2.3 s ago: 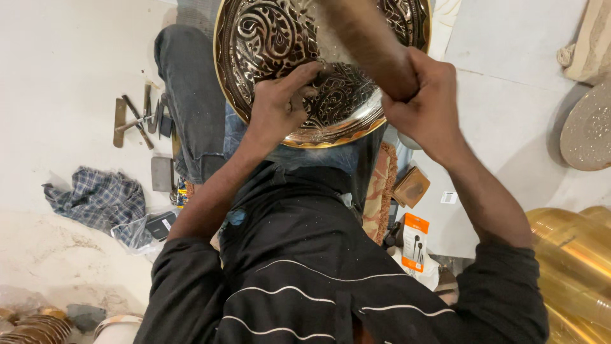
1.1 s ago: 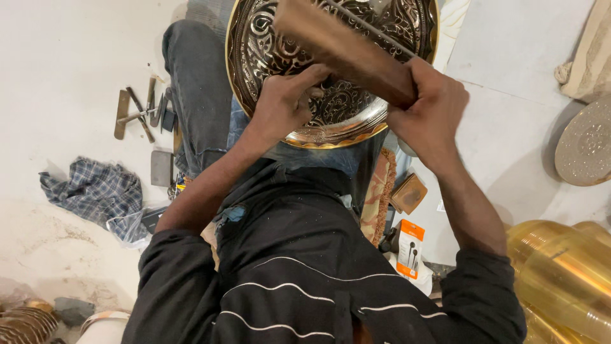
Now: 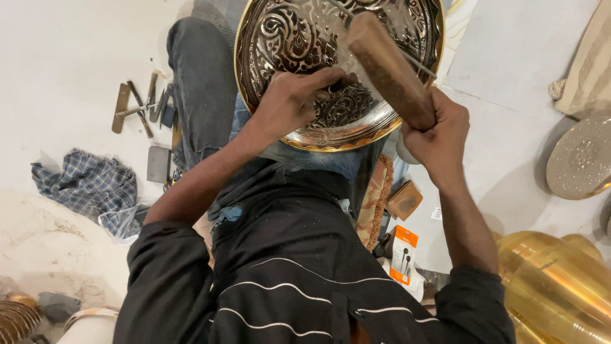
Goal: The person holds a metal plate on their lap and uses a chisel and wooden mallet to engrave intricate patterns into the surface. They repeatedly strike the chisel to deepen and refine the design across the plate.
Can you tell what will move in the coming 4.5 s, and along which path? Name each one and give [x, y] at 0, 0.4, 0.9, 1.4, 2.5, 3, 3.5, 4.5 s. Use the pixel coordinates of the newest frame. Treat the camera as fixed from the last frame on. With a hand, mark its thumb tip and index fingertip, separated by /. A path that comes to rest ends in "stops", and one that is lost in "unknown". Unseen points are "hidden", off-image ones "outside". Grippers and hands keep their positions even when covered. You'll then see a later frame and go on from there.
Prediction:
wooden mallet stick: [393, 73] [407, 82] [384, 93] [391, 69] [389, 94] [395, 100] [416, 97] [423, 115]
right hand: [413, 124]/[419, 108] [420, 128]/[429, 124] [417, 127]/[424, 122] [394, 116]/[401, 111] [410, 132]/[419, 131] [410, 136]/[418, 134] [406, 143]/[415, 134] [361, 156]/[373, 153]

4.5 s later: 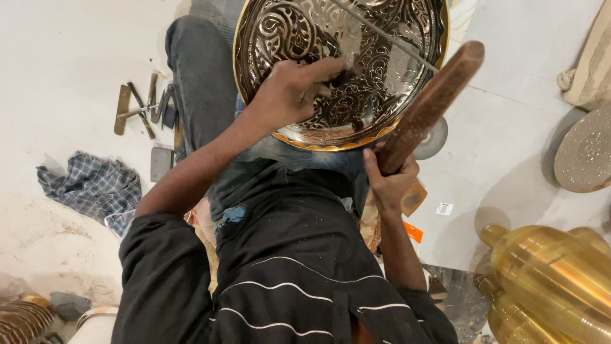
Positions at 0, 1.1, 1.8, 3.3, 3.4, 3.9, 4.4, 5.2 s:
wooden mallet stick: [429, 110] [404, 69] [381, 70] [381, 55] [379, 63] [413, 52] [420, 54] [405, 50]
right hand: [367, 152]/[379, 149] [396, 130]/[406, 116] [397, 127]/[409, 119] [390, 120]/[402, 106] [392, 126]/[400, 109] [390, 114]/[401, 103] [394, 117]/[406, 108] [389, 121]/[397, 99]

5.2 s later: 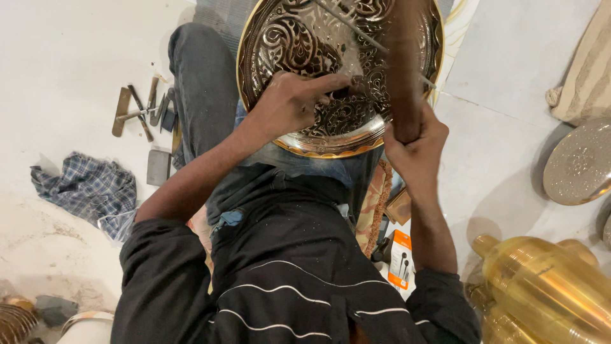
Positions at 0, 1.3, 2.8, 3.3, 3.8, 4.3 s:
wooden mallet stick: [406, 67] [400, 144] [401, 154] [401, 150] [432, 171] [393, 152]
small dark metal chisel: [344, 92] [359, 93] [362, 113] stops
left hand: [311, 102]/[347, 77] [327, 98]/[367, 80] [333, 104]/[368, 104] [338, 103]/[375, 106] [331, 103]/[372, 106] [338, 101]/[374, 104]
right hand: [390, 133]/[398, 113] [349, 188]/[360, 181] [367, 177]/[375, 173] [372, 175]/[382, 176] [379, 174]/[385, 176] [378, 175]/[391, 167]

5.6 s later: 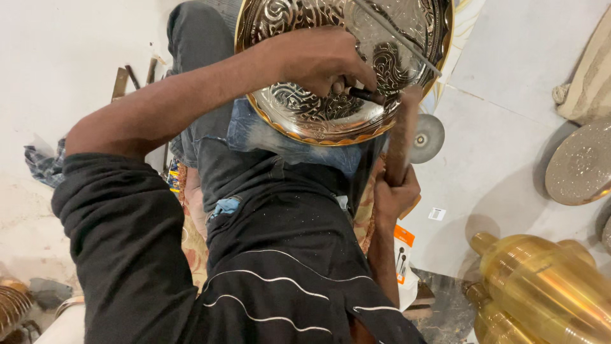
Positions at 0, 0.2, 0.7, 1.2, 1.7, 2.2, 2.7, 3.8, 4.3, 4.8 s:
wooden mallet stick: [402, 139] [426, 156] [445, 157] [425, 144] [403, 136] [415, 135] [436, 157] [394, 130] [409, 131] [411, 130]

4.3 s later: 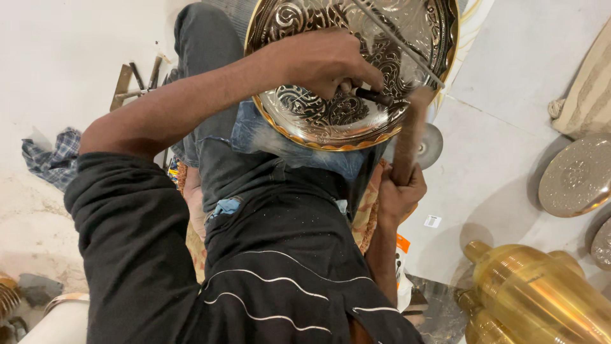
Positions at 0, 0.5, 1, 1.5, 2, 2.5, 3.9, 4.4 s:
wooden mallet stick: [411, 137] [413, 136] [420, 149] [404, 149] [461, 185] [431, 164] [398, 147] [416, 163]
small dark metal chisel: [368, 96] [369, 96] [382, 68] [369, 96] [367, 99] stops
left hand: [341, 87]/[379, 88] [342, 90]/[379, 89] [361, 82]/[396, 57] [340, 86]/[380, 88] [333, 85]/[379, 95] [339, 85]/[381, 94] [341, 84]/[380, 99] [341, 89]/[377, 100]
right hand: [385, 166]/[394, 170] [386, 165]/[396, 169] [366, 178]/[377, 174] [360, 179]/[372, 175] [388, 172]/[399, 175] [383, 161]/[389, 167] [378, 165]/[382, 167] [381, 164]/[388, 165]

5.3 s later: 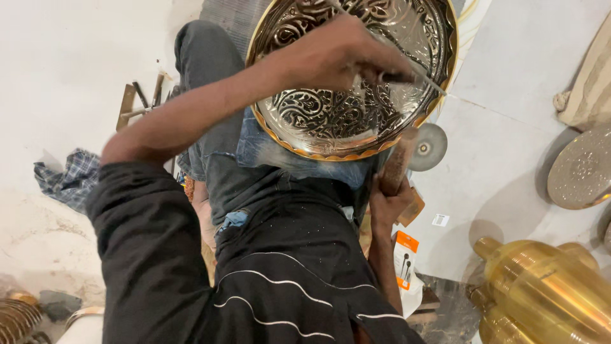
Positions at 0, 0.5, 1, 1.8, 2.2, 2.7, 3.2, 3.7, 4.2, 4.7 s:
wooden mallet stick: [399, 162] [499, 182] [398, 161] [403, 178] [435, 198] [388, 168] [401, 170] [391, 163] [395, 170] [389, 161]
small dark metal chisel: [392, 76] [339, 97] [355, 134] [358, 140] stops
left hand: [363, 71]/[402, 70] [325, 117]/[344, 87] [321, 133]/[364, 125] [326, 130]/[365, 134] [325, 130]/[369, 131] [333, 131]/[371, 133] [331, 133]/[370, 135] [330, 132]/[371, 132] [335, 132]/[365, 132] [328, 132]/[369, 133]
right hand: [375, 173]/[386, 173] [410, 164]/[418, 164] [364, 185]/[376, 187] [370, 198]/[378, 188] [380, 189]/[389, 189] [378, 188]/[385, 189] [380, 191]/[389, 195] [385, 188]/[390, 191] [381, 191]/[386, 196] [382, 194]/[387, 192]

